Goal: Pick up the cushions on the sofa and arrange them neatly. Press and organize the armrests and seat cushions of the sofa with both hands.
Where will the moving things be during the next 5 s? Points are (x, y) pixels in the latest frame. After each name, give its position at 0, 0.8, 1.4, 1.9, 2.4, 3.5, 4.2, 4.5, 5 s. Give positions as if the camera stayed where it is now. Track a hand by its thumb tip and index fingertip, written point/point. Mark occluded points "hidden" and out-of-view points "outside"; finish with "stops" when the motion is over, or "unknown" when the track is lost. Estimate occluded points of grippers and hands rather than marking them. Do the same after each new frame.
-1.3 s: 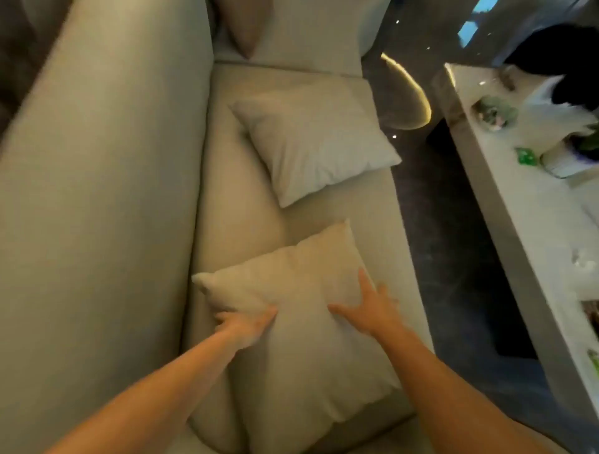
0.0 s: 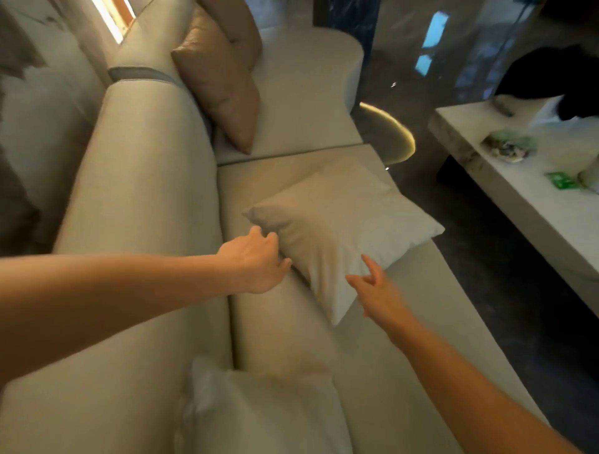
light beige square cushion: (342, 225) (293, 232) (245, 243) stops
left hand: (292, 258)/(268, 249) (281, 215)/(247, 214) (206, 299)/(197, 275) unknown
right hand: (347, 275)/(362, 254) (314, 237)/(334, 243) (273, 320)/(274, 326) outside unknown

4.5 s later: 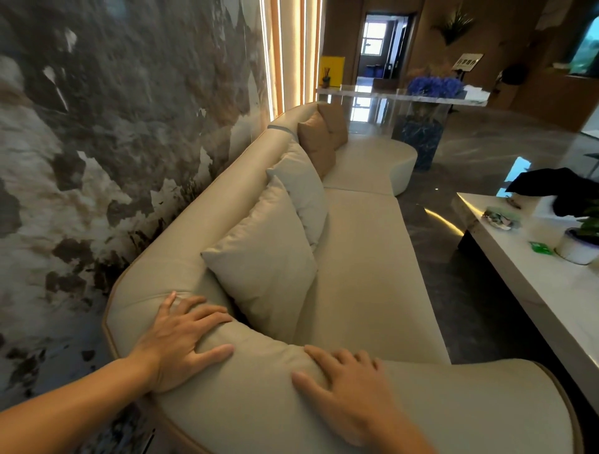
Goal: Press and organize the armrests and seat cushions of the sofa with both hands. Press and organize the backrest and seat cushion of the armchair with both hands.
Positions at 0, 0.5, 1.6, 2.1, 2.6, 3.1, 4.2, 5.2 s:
left hand: (230, 345)/(236, 316) (218, 342)/(228, 317) (196, 332)/(200, 316) (169, 386)/(165, 365) unknown
right hand: (297, 372)/(309, 341) (344, 354)/(358, 353) (310, 389)/(340, 354) outside unknown

